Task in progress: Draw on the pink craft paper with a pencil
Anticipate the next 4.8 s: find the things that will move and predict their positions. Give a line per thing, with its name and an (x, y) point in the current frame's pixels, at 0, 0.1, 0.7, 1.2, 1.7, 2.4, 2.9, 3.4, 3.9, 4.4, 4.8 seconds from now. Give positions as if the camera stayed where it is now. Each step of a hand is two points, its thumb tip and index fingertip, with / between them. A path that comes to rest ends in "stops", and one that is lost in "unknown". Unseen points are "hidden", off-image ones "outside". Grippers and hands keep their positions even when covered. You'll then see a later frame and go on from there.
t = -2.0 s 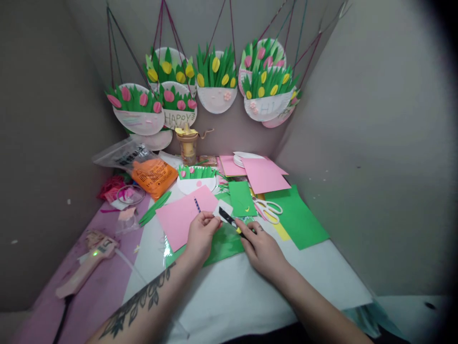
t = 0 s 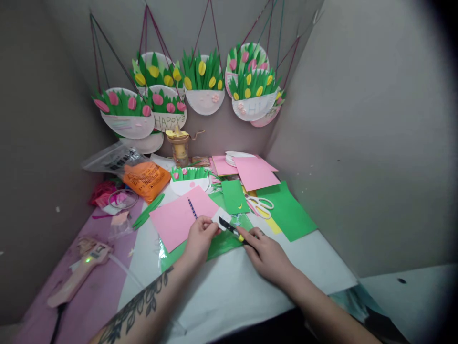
black and yellow utility knife: (240, 236) (242, 236) (240, 238) (239, 238) (247, 235) (242, 238) (246, 233) (244, 233) (254, 222) (264, 217) (259, 202)
small white square pad: (221, 219) (222, 220) (221, 219) (220, 219) (220, 221) (219, 219) (220, 221) (222, 223) (225, 226) (192, 199) (164, 194)
left hand: (219, 223)/(213, 224) (221, 224)/(213, 225) (220, 223)/(212, 224) (220, 224)/(212, 225) (219, 225)/(212, 225) (224, 226)/(216, 217) (224, 228)/(216, 219) (224, 233)/(221, 223) (218, 233)/(222, 225) (189, 202)/(184, 195) (162, 196)/(157, 191)
right hand: (249, 246)/(238, 227) (250, 246)/(238, 227) (250, 250)/(237, 232) (249, 249)/(236, 231) (258, 246)/(246, 227) (251, 249)/(239, 230) (256, 243)/(244, 226) (254, 243)/(242, 226) (261, 234)/(253, 216) (262, 208)/(257, 199) (260, 192)/(254, 189)

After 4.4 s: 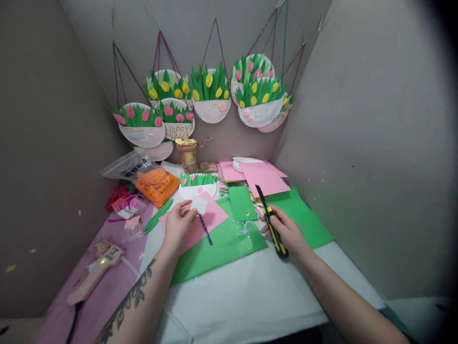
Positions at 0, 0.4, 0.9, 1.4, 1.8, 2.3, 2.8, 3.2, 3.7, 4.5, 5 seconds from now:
black and yellow utility knife: (272, 225) (266, 208) (272, 208) (289, 217) stops
small white square pad: (199, 204) (173, 199) stops
green paper pack in clear plastic: (218, 245) (218, 245) (218, 245) (218, 245) (218, 245) (218, 245) (218, 245) (218, 245) (218, 245) (218, 245) (207, 249)
small green paper piece: (242, 204) (242, 204) (242, 204) (242, 204) (242, 204) (247, 202) (245, 199) (243, 213) stops
left hand: (196, 208)/(191, 201) (171, 201)/(167, 196) (217, 229)/(220, 220) (211, 242)/(223, 239) (241, 251)/(233, 224) (248, 244)/(236, 220) (278, 255)/(275, 230) (253, 260)/(246, 224) (293, 274)/(280, 236) (266, 273)/(266, 245) (237, 257)/(242, 240)
right hand: (270, 215)/(264, 206) (267, 199)/(261, 196) (278, 217)/(272, 207) (250, 210)/(243, 204) (260, 218)/(252, 217) (272, 225)/(266, 226) (264, 210)/(252, 209) (279, 228)/(267, 226) (285, 234)/(268, 226) (286, 237)/(269, 228) (269, 248)/(253, 239)

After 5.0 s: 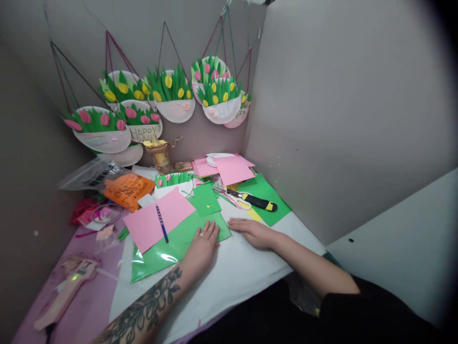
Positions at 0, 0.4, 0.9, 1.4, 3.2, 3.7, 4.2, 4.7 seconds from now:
green paper pack in clear plastic: (182, 239) (180, 238) (170, 242) (168, 243) (172, 246) (179, 241) (183, 240) (187, 236)
left hand: (216, 243)/(220, 228) (207, 241)/(214, 227) (198, 230)/(199, 220) (198, 231)/(199, 221) unknown
right hand: (242, 230)/(228, 225) (236, 226)/(226, 214) (228, 235)/(216, 222) (217, 232)/(205, 220) (206, 240)/(218, 229) (211, 238)/(232, 232) (228, 250)/(225, 228) (216, 216)/(218, 208)

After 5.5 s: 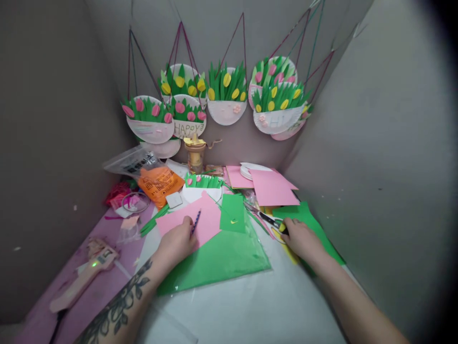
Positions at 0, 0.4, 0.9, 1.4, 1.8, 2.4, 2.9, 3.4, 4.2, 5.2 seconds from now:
black and yellow utility knife: (279, 226) (243, 206) (248, 200) stops
blue patterned pencil: (195, 224) (192, 224) (242, 232) (244, 241) (242, 233) (269, 222) (261, 220) (265, 218) (259, 221) (253, 222)
pink craft paper sheet: (190, 218) (190, 218) (194, 228) (193, 228) (160, 194) (206, 227) (218, 225) (217, 226) (205, 223) (201, 231)
left hand: (194, 233)/(193, 227) (190, 235)/(191, 229) (183, 222)/(179, 216) (168, 218)/(165, 218) (129, 216)/(126, 214) (170, 210)/(171, 208) (178, 212)/(177, 212) (192, 224)/(192, 218) (221, 254)/(226, 234) (224, 255)/(225, 234)
right hand: (285, 233)/(285, 228) (247, 216)/(243, 204) (228, 223)/(225, 223) (253, 216)/(229, 232) (253, 214)/(230, 224) (258, 211)/(252, 211) (249, 212)/(249, 208) (252, 207)/(247, 211) (241, 217)/(242, 218) (235, 221)/(239, 223)

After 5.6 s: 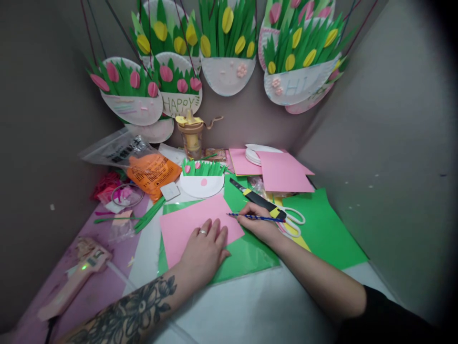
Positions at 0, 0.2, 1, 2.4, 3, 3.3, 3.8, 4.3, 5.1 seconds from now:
blue patterned pencil: (258, 217) (258, 217) (257, 218) (260, 218) (261, 219) (269, 219) stops
right hand: (238, 216)/(242, 218) (238, 215)/(242, 218) (238, 217)/(241, 219) (241, 215)/(244, 218) (243, 215)/(245, 218) (248, 217)/(251, 220) stops

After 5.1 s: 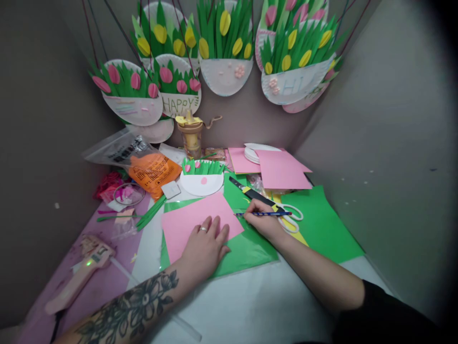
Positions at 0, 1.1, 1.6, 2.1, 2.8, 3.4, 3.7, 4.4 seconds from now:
blue patterned pencil: (264, 214) (265, 214) (263, 215) (262, 215) (262, 215) (266, 210) (268, 213) (256, 231)
pink craft paper sheet: (201, 224) (201, 224) (201, 224) (201, 224) (201, 224) (203, 222) (204, 228) (214, 223)
right hand: (245, 214)/(250, 216) (246, 215)/(251, 218) (246, 217)/(250, 219) (242, 218)/(247, 220) (246, 217)/(250, 219) (248, 204)/(244, 205) (252, 203)/(243, 204) (241, 229)/(232, 219)

